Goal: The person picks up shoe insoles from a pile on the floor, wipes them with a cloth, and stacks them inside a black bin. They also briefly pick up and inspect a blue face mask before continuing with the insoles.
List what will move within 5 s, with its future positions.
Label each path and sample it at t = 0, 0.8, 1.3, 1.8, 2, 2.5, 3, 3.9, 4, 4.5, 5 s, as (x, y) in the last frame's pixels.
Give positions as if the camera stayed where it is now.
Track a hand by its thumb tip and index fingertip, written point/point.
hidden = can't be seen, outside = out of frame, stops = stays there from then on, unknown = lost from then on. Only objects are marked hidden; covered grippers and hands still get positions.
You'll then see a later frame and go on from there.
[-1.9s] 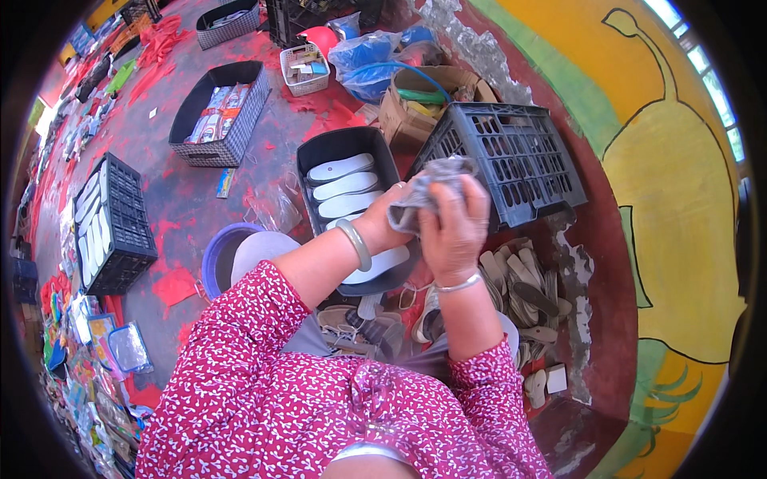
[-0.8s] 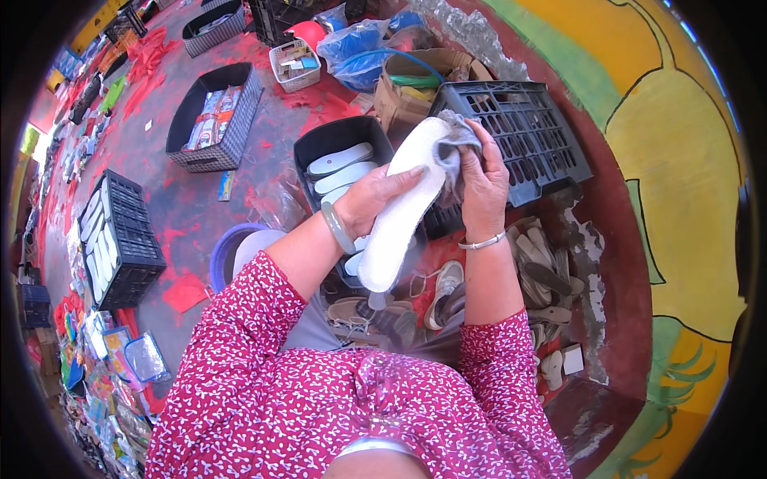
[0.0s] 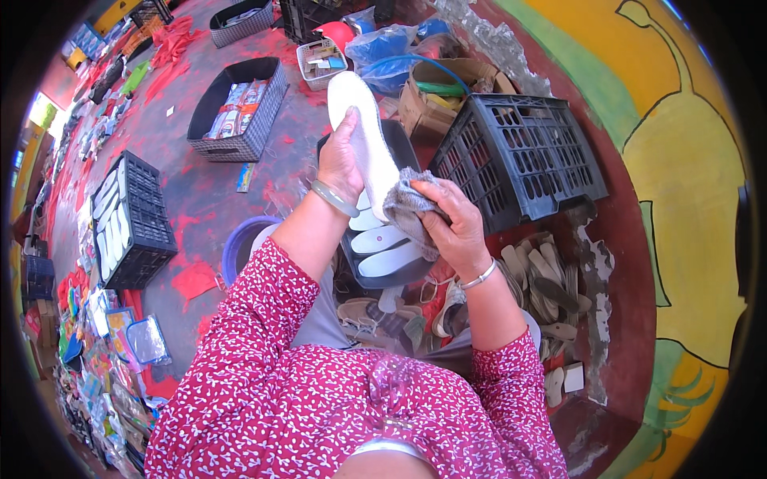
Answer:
grey wiping cloth: (411, 207) (428, 187) (392, 248) (478, 213) (479, 217) (491, 213) (493, 169) (399, 216) (397, 220) (448, 196) (434, 249)
white insole pair with round sticker: (368, 146) (377, 152) (361, 145) (423, 185) (430, 207) (436, 215) (430, 208) (382, 152) (378, 152) (406, 170) (377, 150)
left hand: (354, 109)/(372, 109) (340, 126)/(354, 125) (330, 121)/(343, 119) (438, 174)/(441, 166) (448, 198)/(455, 190) (442, 187)/(454, 205) (445, 182)/(454, 186) (372, 122)/(385, 119) (367, 120)/(379, 117) (396, 139)/(409, 137) (369, 122)/(384, 121)
right hand: (425, 211)/(417, 185) (439, 200)/(440, 168) (399, 234)/(391, 220) (487, 183)/(473, 162) (489, 183)/(479, 170) (506, 175)/(488, 167) (503, 159)/(511, 142) (408, 221)/(404, 196) (409, 229)/(400, 205) (459, 194)/(459, 168) (443, 231)/(429, 214)

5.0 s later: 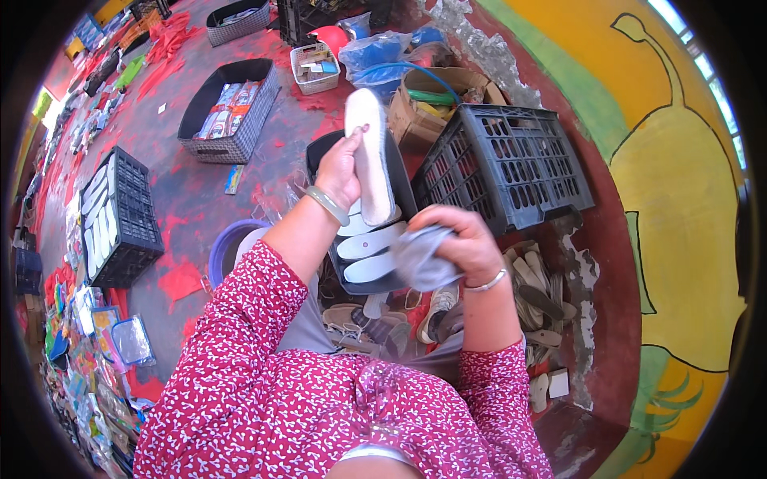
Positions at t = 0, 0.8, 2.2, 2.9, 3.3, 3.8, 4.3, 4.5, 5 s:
grey wiping cloth: (423, 256) (385, 222) (532, 196) stops
white insole pair with round sticker: (369, 157) (368, 156) (416, 165) (410, 174) (403, 181) (399, 166) (345, 211) (343, 198) (338, 153)
left hand: (362, 129)/(377, 128) (361, 132)/(374, 130) (419, 170)/(413, 151) (396, 145)/(391, 124) (385, 132)/(387, 108) (362, 137)/(369, 125) (317, 181)/(326, 172) (319, 168)/(328, 157) (307, 128)/(312, 112)
right hand: (432, 240)/(419, 223) (390, 232)/(386, 210) (415, 222)/(448, 172) (422, 224)/(444, 171) (423, 197)/(423, 181) (432, 182)/(432, 168) (381, 253)/(359, 202) (366, 247)/(352, 195) (378, 197)/(370, 155)

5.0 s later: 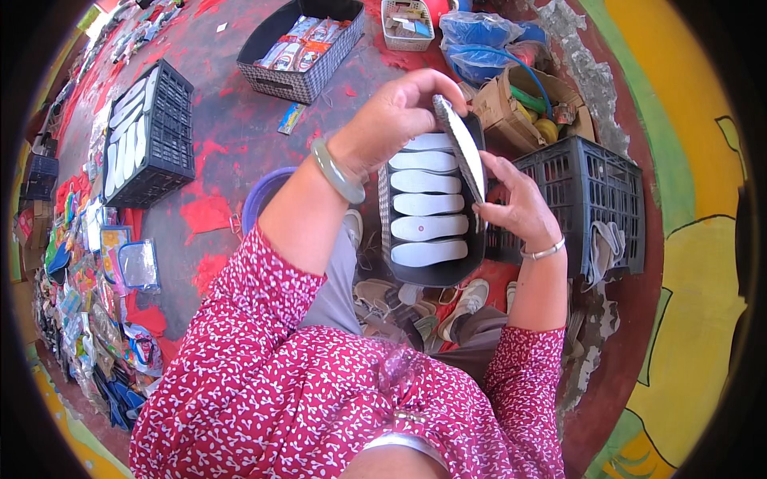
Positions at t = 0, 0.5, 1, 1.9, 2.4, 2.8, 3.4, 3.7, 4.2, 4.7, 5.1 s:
white insole pair with round sticker: (463, 151) (442, 151) (427, 148) (425, 144) stops
thick bundle of white insoles: hidden hidden hidden hidden hidden (517, 315) (517, 315) (517, 315) (513, 305) (524, 318) (586, 394)
left hand: (442, 112)/(452, 94) (395, 81)/(398, 63) (413, 75)/(418, 60) (421, 87)/(429, 75) (437, 97)/(445, 95) (432, 109)/(435, 111) (388, 173)/(388, 169) (369, 184)/(370, 177) (381, 192)/(382, 188) (397, 199)/(398, 194) (424, 217)/(430, 209)
right hand: (479, 208)/(480, 156) (447, 154)/(450, 141) (429, 148)/(429, 138) (430, 155)/(427, 140) (488, 274)/(480, 262) (502, 396)/(501, 392) (473, 353)/(475, 350) (498, 328)/(515, 325) (506, 317)/(521, 314) (511, 332)/(518, 331) (564, 401)/(564, 375)

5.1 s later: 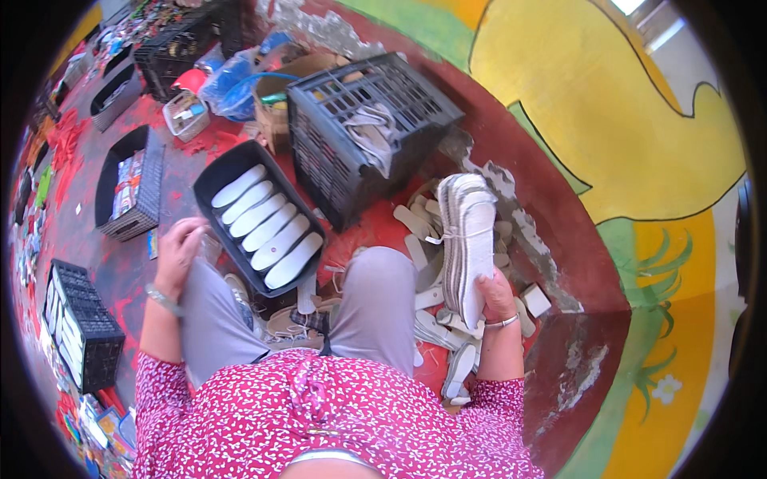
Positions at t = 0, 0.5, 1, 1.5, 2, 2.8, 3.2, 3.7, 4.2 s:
thick bundle of white insoles: (467, 245) (236, 198) (260, 215) (260, 223) (245, 227) (254, 228) (254, 242) (263, 244) (258, 239)
white tie string: (453, 236) (231, 165) (273, 198) (277, 201) (293, 203) (276, 187) (279, 200) (281, 205) (301, 204)
left hand: (203, 233)/(207, 227) (255, 199)/(242, 169) (292, 231)/(276, 197) (283, 235)/(271, 202) (276, 240)/(278, 209) (273, 223)/(280, 199) (273, 241)/(283, 214) (285, 251)/(283, 214) (274, 256)/(277, 216)
right hand: (478, 273)/(463, 254) (266, 201)/(260, 211) (298, 201)/(296, 194) (298, 202)/(302, 195) (303, 207)/(310, 206) (299, 193)/(297, 187) (326, 177)/(326, 174) (301, 205)/(303, 204) (319, 203)/(325, 201)

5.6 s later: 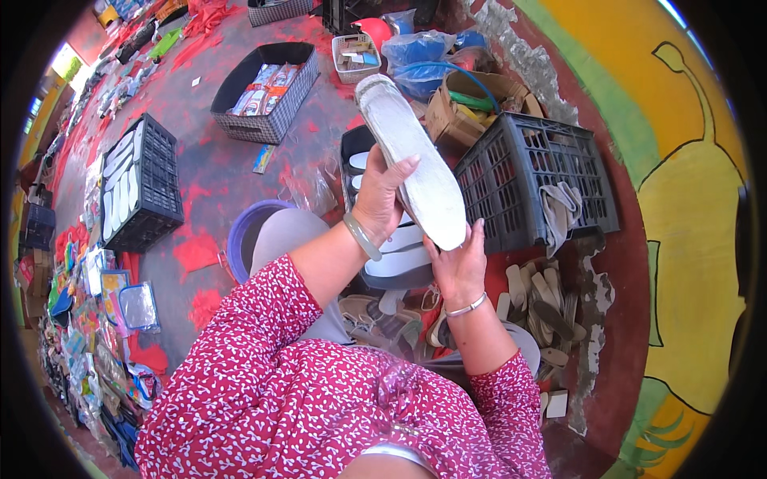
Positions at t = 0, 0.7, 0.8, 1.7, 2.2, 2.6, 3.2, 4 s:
thick bundle of white insoles: (411, 162) (421, 163) (431, 165) (595, 213) stops
plain white insole pair: hidden hidden hidden hidden hidden (600, 205) (616, 216) (413, 181)
left hand: (418, 161)/(407, 138) (428, 169)/(422, 152) (431, 171)/(431, 155) (456, 232)/(462, 229) (451, 236)/(453, 235) (450, 238)/(452, 239) (450, 237)/(453, 238) (398, 144)/(424, 130)
right hand: (480, 220)/(452, 206) (456, 212)/(445, 203) (471, 212)/(463, 201) (603, 235)/(606, 242) (585, 237)/(603, 233) (593, 235)/(603, 233) (612, 245)/(619, 242) (460, 213)/(444, 202)

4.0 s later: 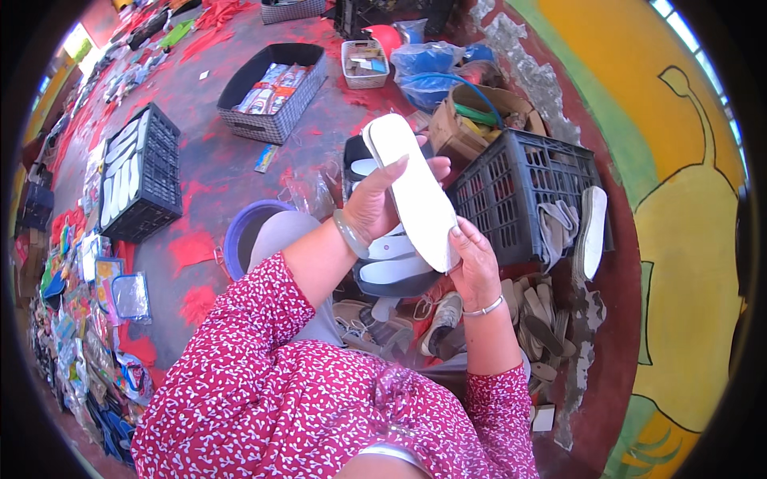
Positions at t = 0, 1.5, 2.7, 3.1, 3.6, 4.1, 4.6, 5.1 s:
plain white insole pair: (415, 193) (401, 192) (402, 201) (406, 199) (427, 185) (415, 176) (400, 191) (405, 203)
left hand: (403, 156)/(429, 143) (367, 141)/(402, 159) (386, 145)/(388, 129) (386, 143)/(398, 140) (421, 173)/(435, 175) (410, 165)/(419, 153) (371, 131)/(379, 121) (372, 131)/(394, 130)
right hand: (459, 226)/(444, 215) (448, 235)/(444, 207) (445, 243)/(433, 229) (443, 244)/(433, 233) (459, 235)/(454, 216) (470, 217)/(456, 209) (447, 236)/(434, 232) (437, 244)/(423, 243)

